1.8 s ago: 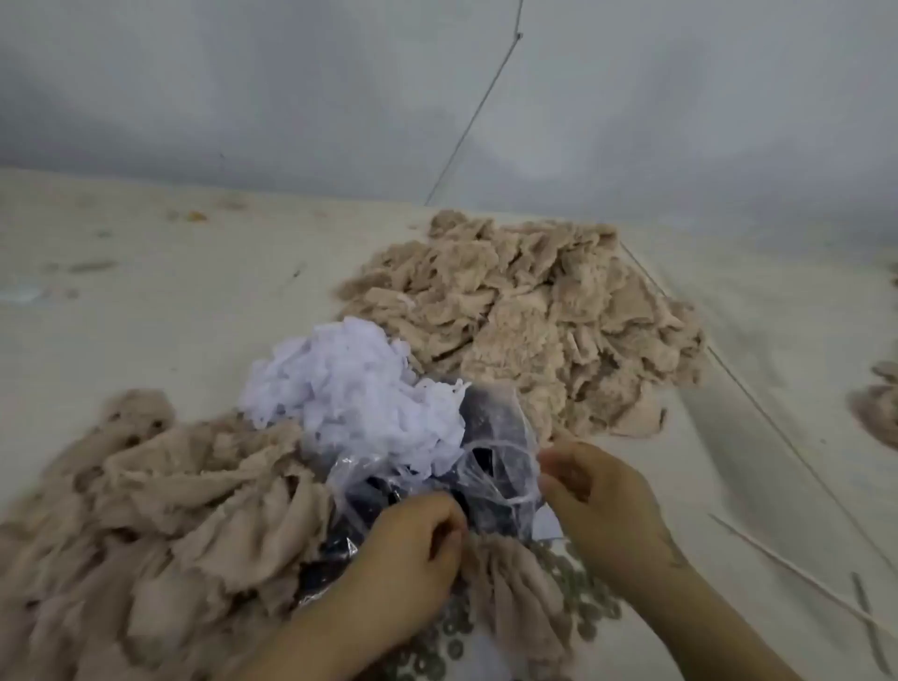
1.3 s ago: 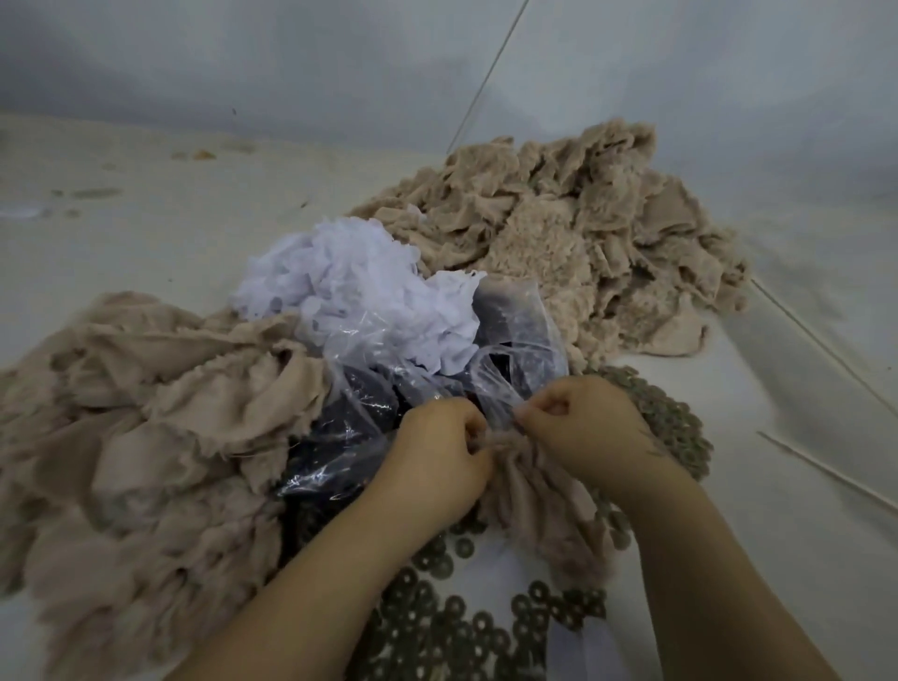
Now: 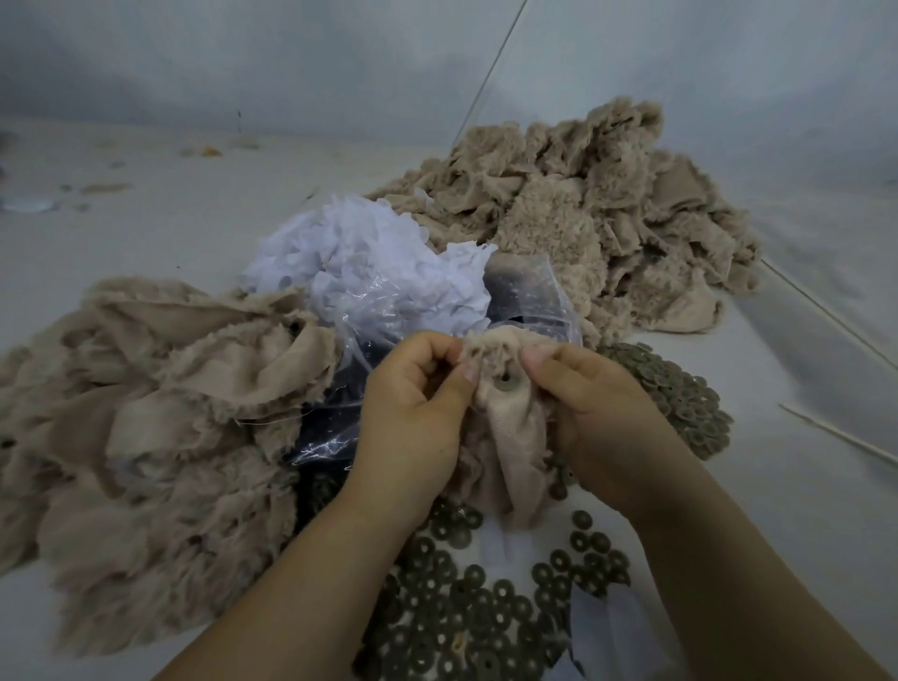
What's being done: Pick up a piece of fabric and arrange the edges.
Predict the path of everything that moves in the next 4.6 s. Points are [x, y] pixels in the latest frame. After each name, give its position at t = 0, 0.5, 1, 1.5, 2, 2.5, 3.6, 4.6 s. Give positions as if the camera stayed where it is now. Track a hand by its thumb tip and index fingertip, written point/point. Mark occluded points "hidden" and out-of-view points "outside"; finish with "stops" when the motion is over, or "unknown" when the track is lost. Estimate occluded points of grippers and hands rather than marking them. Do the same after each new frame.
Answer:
beige plush fabric piece: [502, 421] [513, 429] [530, 408] [512, 423] [495, 435] [496, 441] [504, 436] [497, 451]
left hand: [474, 365]/[483, 374] [464, 368]/[461, 370] [494, 392]/[502, 375] [490, 377]/[492, 381] [463, 369]/[469, 389] [463, 362]/[477, 383] [506, 371]/[492, 383] [491, 389]/[482, 431]
right hand: [529, 349]/[497, 358] [533, 348]/[494, 356] [537, 338]/[477, 351] [508, 362]/[468, 376] [496, 372]/[462, 377] [492, 376]/[454, 381] [523, 358]/[481, 367] [490, 378]/[447, 393]

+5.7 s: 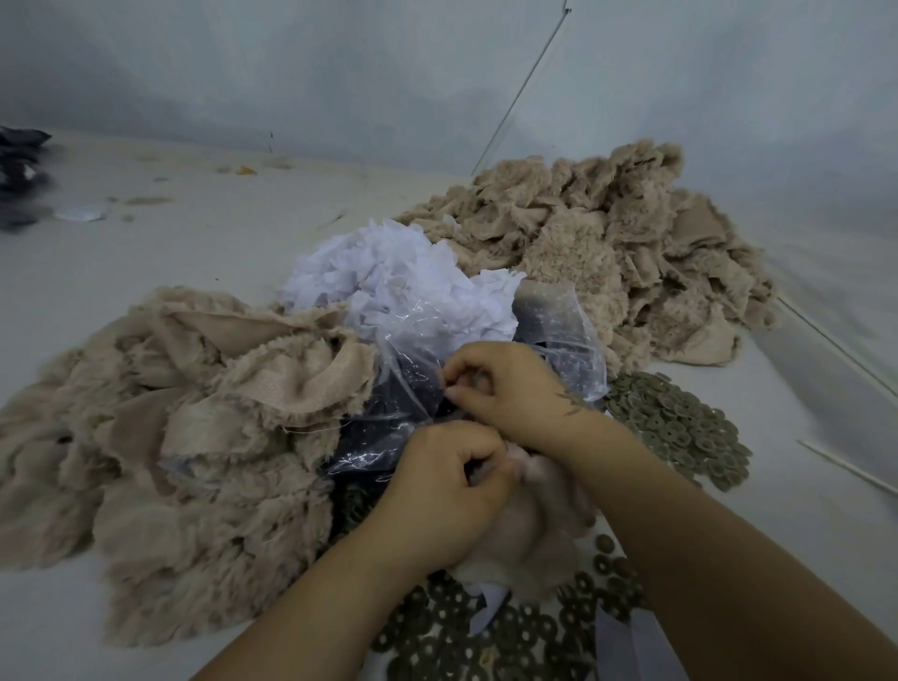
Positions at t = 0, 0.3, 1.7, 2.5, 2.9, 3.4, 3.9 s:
beige plush fabric piece: [533, 522] [528, 487] [535, 477] [516, 491] [521, 493] [533, 500] [516, 474]
left hand: [516, 455]/[481, 484] [499, 429]/[498, 462] [512, 439]/[498, 457] [496, 440]/[490, 459] [491, 435]/[508, 428] [514, 454]/[525, 451] [478, 342]/[487, 344]
right hand: [449, 391]/[441, 384] [568, 361]/[552, 359] [532, 417]/[516, 432] [517, 418]/[525, 455] [515, 427]/[498, 441] [525, 433]/[517, 454] [540, 412]/[555, 443]

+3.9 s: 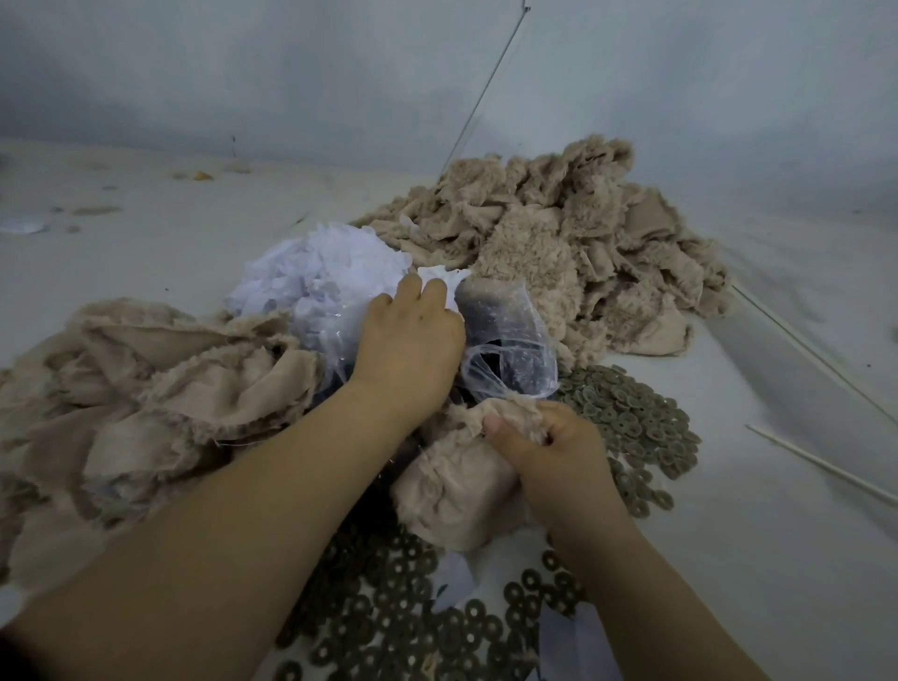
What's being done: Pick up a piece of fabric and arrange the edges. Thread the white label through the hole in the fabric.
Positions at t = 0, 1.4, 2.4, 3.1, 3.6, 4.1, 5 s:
beige plush fabric piece: [466, 475] [487, 459] [479, 480] [490, 458] [463, 510] [477, 493] [478, 497]
white label strip: hidden [462, 372] [465, 416] [447, 435] [521, 441] [498, 434] [528, 447]
left hand: [426, 343]/[435, 345] [406, 357]/[444, 340] [463, 412]/[477, 385] [438, 414]/[466, 401] [500, 416]/[541, 386] [456, 431]/[488, 411] [486, 444]/[481, 447]
right hand: [487, 411]/[506, 441] [511, 400]/[508, 393] [503, 406]/[530, 454] [511, 407]/[527, 443] [489, 443]/[475, 437] [480, 424]/[533, 462] [465, 439]/[478, 444]

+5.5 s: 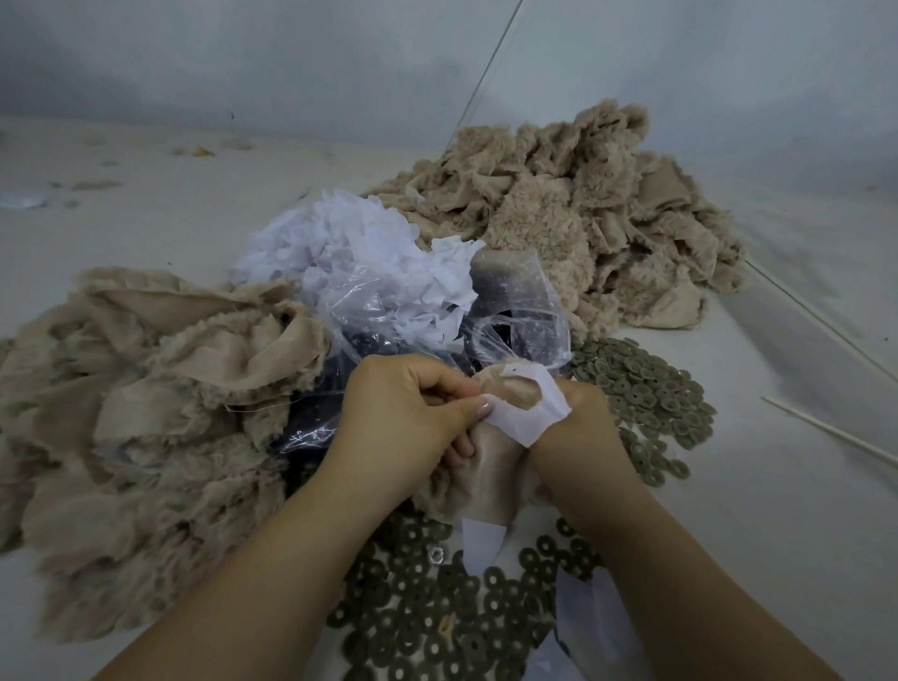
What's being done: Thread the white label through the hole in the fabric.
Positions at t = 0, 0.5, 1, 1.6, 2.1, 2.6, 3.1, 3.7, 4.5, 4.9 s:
beige plush fabric piece: [488, 456] [486, 455] [487, 458] [498, 456] [492, 456] [482, 457] [483, 452] [485, 471] [479, 485] [473, 484]
white label strip: [533, 410] [498, 383] [501, 386] [507, 384] [508, 391] [503, 397] [498, 393] [492, 412] [488, 408] [496, 409]
small black stud: hidden hidden hidden [488, 392] [484, 385] [477, 390] [471, 383] [480, 398] hidden hidden
left hand: [483, 401]/[480, 402] [482, 398]/[473, 402] [470, 392]/[476, 386] [477, 390]/[480, 379] [483, 396]/[480, 397] [475, 393]/[471, 411] [472, 388]/[459, 412] [476, 396]/[464, 414] [479, 401]/[464, 418] [468, 404]/[464, 410]
right hand: [483, 399]/[487, 412] [482, 393]/[475, 406] [495, 384]/[488, 405] [498, 379]/[484, 396] [495, 380]/[471, 385] [556, 524]/[560, 501] [541, 475]/[556, 477] [495, 371]/[492, 360] [495, 378]/[493, 357] [486, 390]/[474, 369]

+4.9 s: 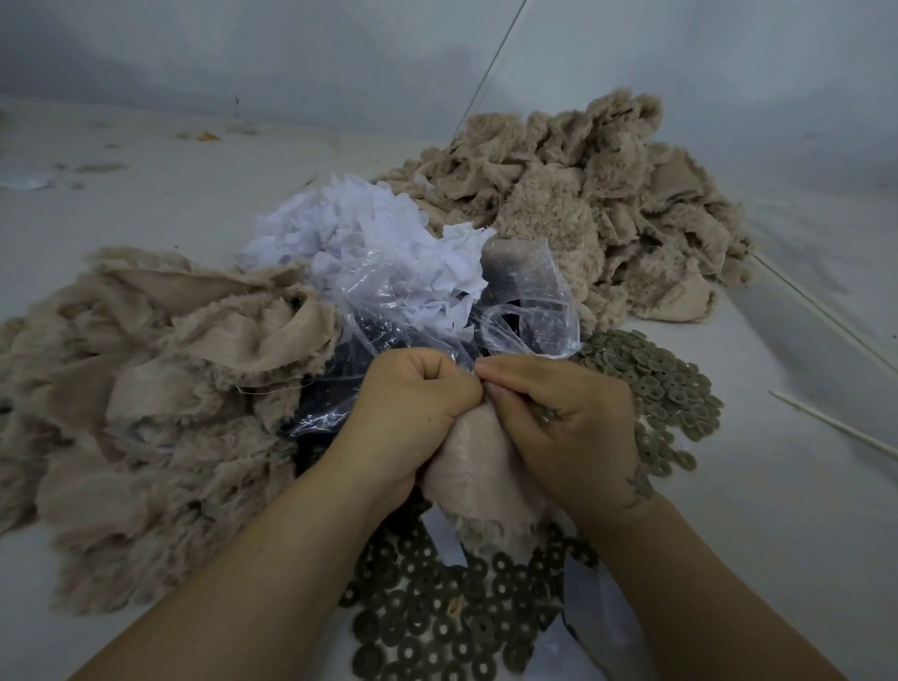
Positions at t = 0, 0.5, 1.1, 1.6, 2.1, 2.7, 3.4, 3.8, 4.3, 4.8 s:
beige plush fabric piece: [483, 470] [497, 471] [492, 466] [489, 467] [485, 471] [490, 452] [500, 458] [494, 456] [497, 436] [492, 446]
white label strip: [507, 396] [517, 397] [529, 399] [525, 403] [522, 403] [533, 393] [525, 377] [526, 380] [513, 365] [518, 411]
dark olive washer: hidden hidden hidden hidden hidden hidden [492, 379] [488, 382] [479, 359] [485, 399]
small black stud: hidden hidden hidden hidden hidden hidden [492, 374] [488, 378] [479, 359] [485, 399]
left hand: [479, 391]/[475, 397] [483, 381]/[457, 404] [480, 375]/[459, 403] [478, 380]/[459, 404] [475, 384]/[457, 408] [481, 366]/[479, 369] [483, 375]/[491, 376] [476, 376]/[487, 377] [464, 359]/[473, 353] [459, 393]/[474, 388]
right hand: [497, 377]/[485, 355] [490, 379]/[492, 355] [492, 383]/[487, 358] [486, 386]/[484, 361] [484, 389]/[482, 358] [491, 381]/[485, 349] [499, 375]/[483, 373] [498, 377]/[485, 384] [552, 332]/[520, 375] [526, 355]/[508, 371]

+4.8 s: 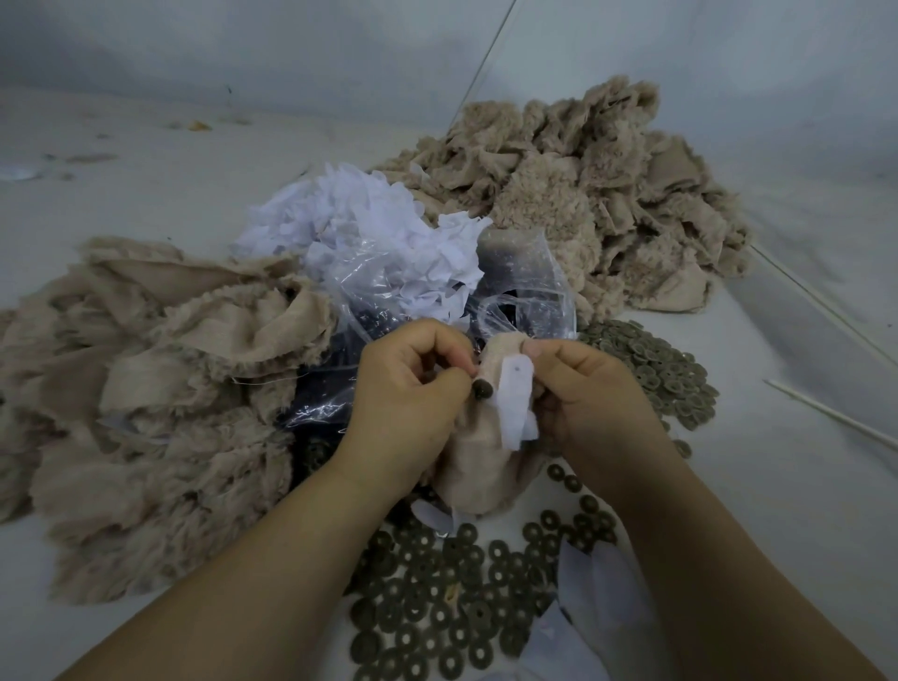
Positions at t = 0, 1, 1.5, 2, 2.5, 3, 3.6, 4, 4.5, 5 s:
beige plush fabric piece: [488, 435] [481, 442] [512, 444] [496, 456] [490, 451] [472, 450] [461, 469] [477, 460] [492, 440] [499, 441]
white label strip: [515, 400] [501, 432] [527, 425] [510, 421] [499, 413] [500, 412] [502, 430] [507, 422] [497, 415] [498, 427]
left hand: [455, 382]/[471, 378] [471, 380]/[505, 354] [541, 422]/[529, 409] [536, 386]/[533, 362] [507, 363]/[479, 374] [515, 370]/[481, 370] [507, 391]/[499, 382] [505, 379]/[484, 364] [503, 377]/[496, 372] [501, 385]/[494, 384]
right hand: [523, 344]/[504, 361] [516, 341]/[456, 358] [509, 339]/[463, 352] [513, 341]/[455, 356] [513, 341]/[453, 355] [504, 357]/[475, 368] [507, 351]/[464, 366] [506, 353]/[458, 364] [509, 362]/[475, 368] [503, 358]/[456, 362]

